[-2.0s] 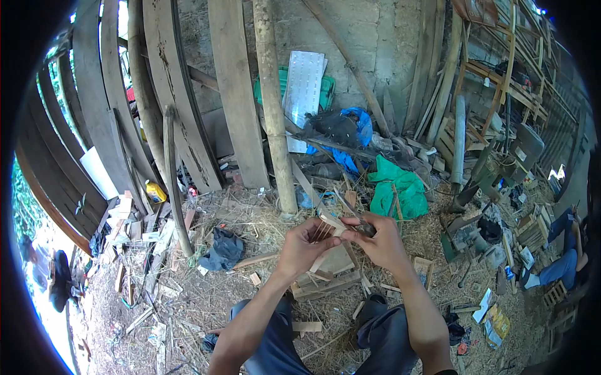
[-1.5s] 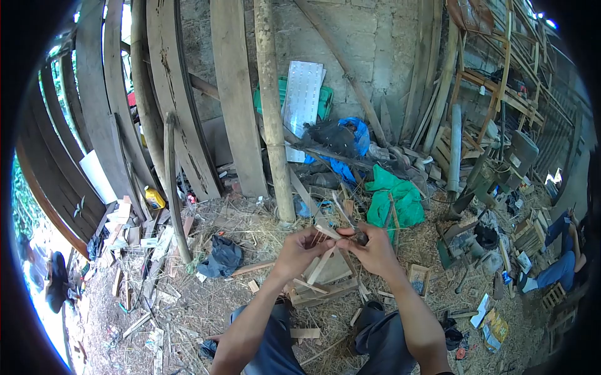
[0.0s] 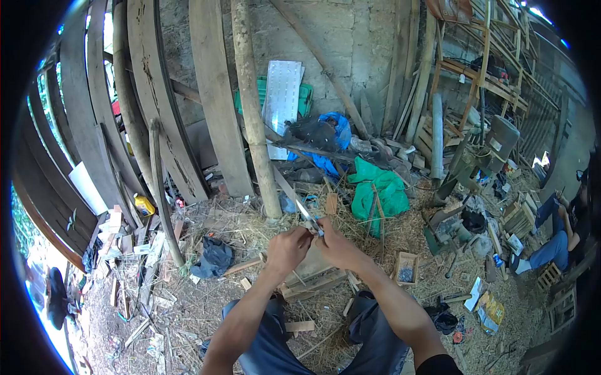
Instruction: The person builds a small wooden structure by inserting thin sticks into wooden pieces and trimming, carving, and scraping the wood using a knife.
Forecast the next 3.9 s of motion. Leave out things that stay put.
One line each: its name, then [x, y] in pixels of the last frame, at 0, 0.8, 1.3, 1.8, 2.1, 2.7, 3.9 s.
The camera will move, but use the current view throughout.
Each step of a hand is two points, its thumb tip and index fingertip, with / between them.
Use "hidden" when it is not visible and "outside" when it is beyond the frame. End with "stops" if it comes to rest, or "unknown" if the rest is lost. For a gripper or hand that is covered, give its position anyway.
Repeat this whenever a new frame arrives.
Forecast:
knife with dark handle: [310, 219] [332, 209] [344, 202] [341, 203] [337, 210] [344, 205] [342, 204]
left hand: [309, 238]/[305, 236] [312, 238]/[305, 233] [295, 217]/[298, 216] [315, 234]/[311, 226] [309, 232]/[306, 220] [316, 234]/[313, 218] [314, 232]/[313, 224]
right hand: [316, 238]/[319, 223] [324, 223]/[324, 220] [329, 216]/[333, 206] [328, 221]/[330, 211] [324, 229]/[327, 216] [334, 217]/[336, 211] [333, 215]/[336, 209]

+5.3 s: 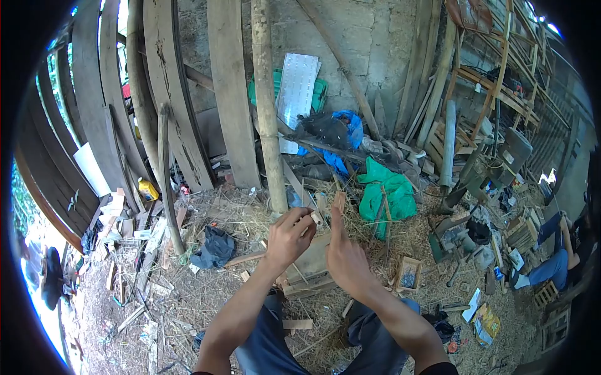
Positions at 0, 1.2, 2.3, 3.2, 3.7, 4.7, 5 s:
small wooden frame with thin bars: [309, 225] [322, 227] [313, 230] [308, 231] [311, 228] [318, 236] [320, 235]
knife with dark handle: [334, 214] [358, 208] [330, 217] [328, 222] [359, 200] [365, 210] [357, 206]
left hand: [310, 224]/[310, 221] [324, 224]/[319, 210] [315, 216]/[322, 215] [314, 229]/[315, 225] [316, 227]/[319, 224] [319, 235]/[327, 220] [319, 224]/[326, 223]
right hand: [332, 246]/[341, 207] [338, 230]/[340, 215] [338, 235]/[337, 203] [339, 240]/[338, 213] [350, 219]/[349, 213] [349, 223]/[345, 218] [344, 219]/[347, 223]

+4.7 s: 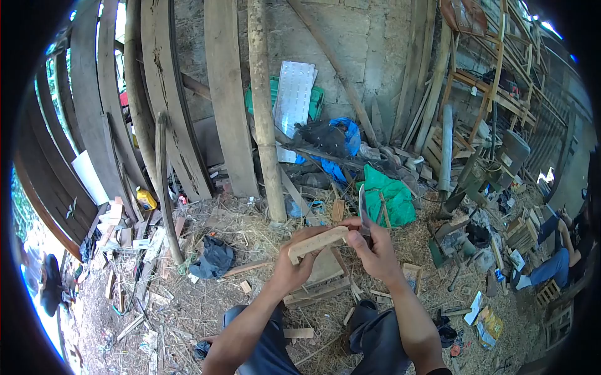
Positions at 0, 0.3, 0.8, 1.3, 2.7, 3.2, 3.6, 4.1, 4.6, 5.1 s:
small wooden frame with thin bars: [317, 247] [320, 245] [320, 248] [321, 249] [315, 245] [306, 244] [314, 251] [313, 250] [308, 250] [306, 243]
knife with dark handle: [364, 220] [357, 216] [363, 214] [356, 218] [355, 224] [350, 230] [338, 228] [329, 242] [331, 237] [333, 237]
left hand: [319, 246]/[327, 231] [319, 234]/[325, 233] [328, 243]/[331, 238] [330, 246]/[332, 244] [329, 249]/[326, 243] [320, 242]/[315, 230] [314, 247]/[320, 233] stops
right hand: [348, 234]/[344, 229] [344, 230]/[346, 234] [346, 231]/[348, 225] [344, 231]/[345, 229] [342, 234]/[341, 232] [346, 238]/[349, 223] [355, 235]/[359, 218] [346, 243]/[349, 229] [349, 238]/[350, 226] [349, 248]/[352, 234]

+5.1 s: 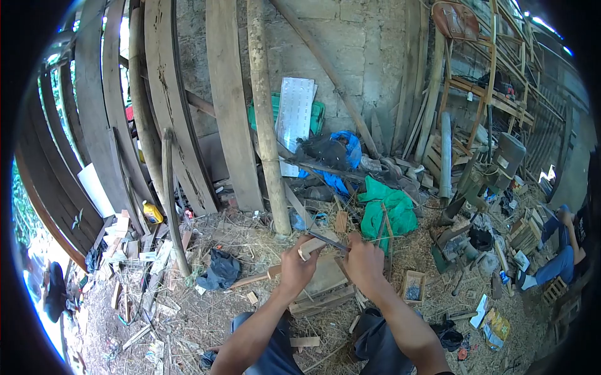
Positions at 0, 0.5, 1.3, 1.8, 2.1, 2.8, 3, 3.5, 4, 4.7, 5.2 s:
small wooden frame with thin bars: [309, 250] [318, 257] [321, 250] [323, 248] [324, 245] [303, 236] [306, 241] [308, 249] [305, 249] [316, 242] [337, 257]
knife with dark handle: [335, 245] [334, 246] [336, 237] [334, 237] [335, 236] [333, 219] [321, 234] [322, 241] [321, 239] [349, 209] [359, 214]
left hand: [319, 246]/[319, 243] [322, 257]/[322, 246] [327, 248]/[325, 241] [322, 253]/[325, 237] [322, 252]/[324, 237] [313, 233]/[309, 226] [315, 237]/[314, 228] [311, 249]/[316, 233] [308, 249]/[315, 237] [318, 244]/[323, 227] [339, 259]/[334, 234]
right hand: [350, 255]/[353, 241] [343, 257]/[350, 241] [356, 241]/[359, 233] [354, 245]/[359, 243] [354, 245]/[356, 244] [346, 238]/[344, 220] [333, 246]/[336, 221] [331, 253]/[333, 224] [329, 251]/[333, 225] [353, 225]/[343, 224] [352, 235]/[345, 233]

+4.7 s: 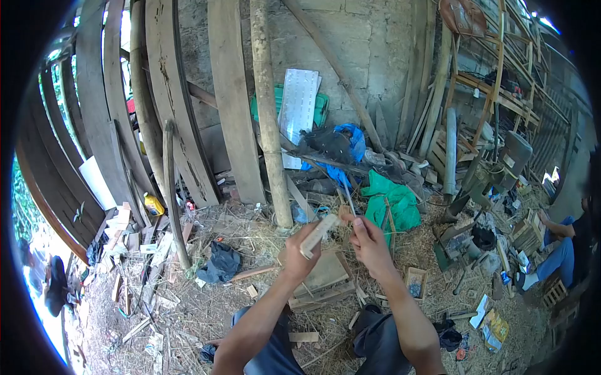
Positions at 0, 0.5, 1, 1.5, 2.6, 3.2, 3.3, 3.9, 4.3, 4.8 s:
small wooden frame with thin bars: [316, 238] [337, 254] [338, 265] [311, 236] [302, 233] [336, 252] [343, 250] [321, 245] [322, 264] [328, 270]
knife with dark handle: [351, 204] [361, 210] [347, 209] [331, 222] [325, 230] [369, 204] [374, 202] [338, 241] [325, 259] [323, 248]
left hand: [319, 240]/[324, 222] [340, 256]/[335, 230] [345, 265]/[346, 256] [313, 233]/[314, 233] [309, 231]/[307, 225] [329, 252]/[329, 236] [335, 255]/[335, 239] [312, 239]/[313, 233] [291, 259]/[288, 257] [296, 267]/[283, 266]
right hand: [355, 221]/[345, 220] [353, 232]/[347, 230] [348, 236]/[343, 230] [343, 238]/[342, 214] [337, 242]/[339, 216] [359, 222]/[353, 225] [367, 215]/[356, 219] [326, 253]/[330, 251] [326, 270]/[331, 269] [322, 257]/[330, 256]

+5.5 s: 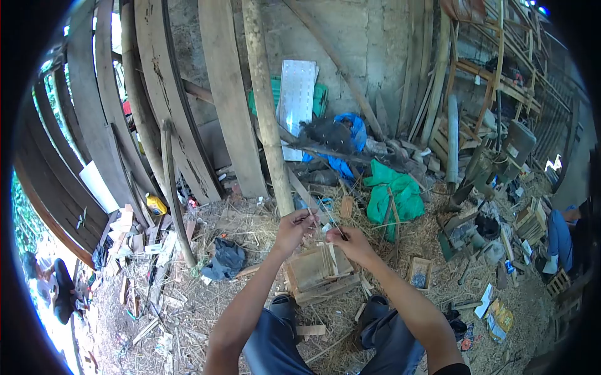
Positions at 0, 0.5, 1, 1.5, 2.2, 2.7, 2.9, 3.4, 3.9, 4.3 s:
knife with dark handle: [335, 225] [338, 220] [365, 196] [341, 232] [379, 205] [373, 206] [362, 216] [345, 229] [378, 204] [338, 239]
thin wooden stick: [316, 217] [327, 197] [346, 205] [355, 205] [355, 212] [355, 214] [351, 211] [347, 205] [352, 218] [349, 212]
left hand: [312, 217]/[315, 212] [325, 216]/[328, 211] [334, 225]/[339, 224] [337, 234]/[345, 230] [339, 235]/[345, 232] [340, 236]/[349, 237] [338, 235]/[348, 234] [335, 235]/[341, 224] [341, 242]/[343, 233] [339, 241]/[342, 225]
right hand: [330, 238]/[330, 236] [324, 229]/[326, 229] [348, 211]/[346, 209] [347, 240]/[347, 229] [362, 210]/[357, 211] [357, 213]/[356, 214] [352, 219]/[352, 221] [348, 232]/[349, 228] [360, 208]/[358, 207] [345, 239]/[346, 231]

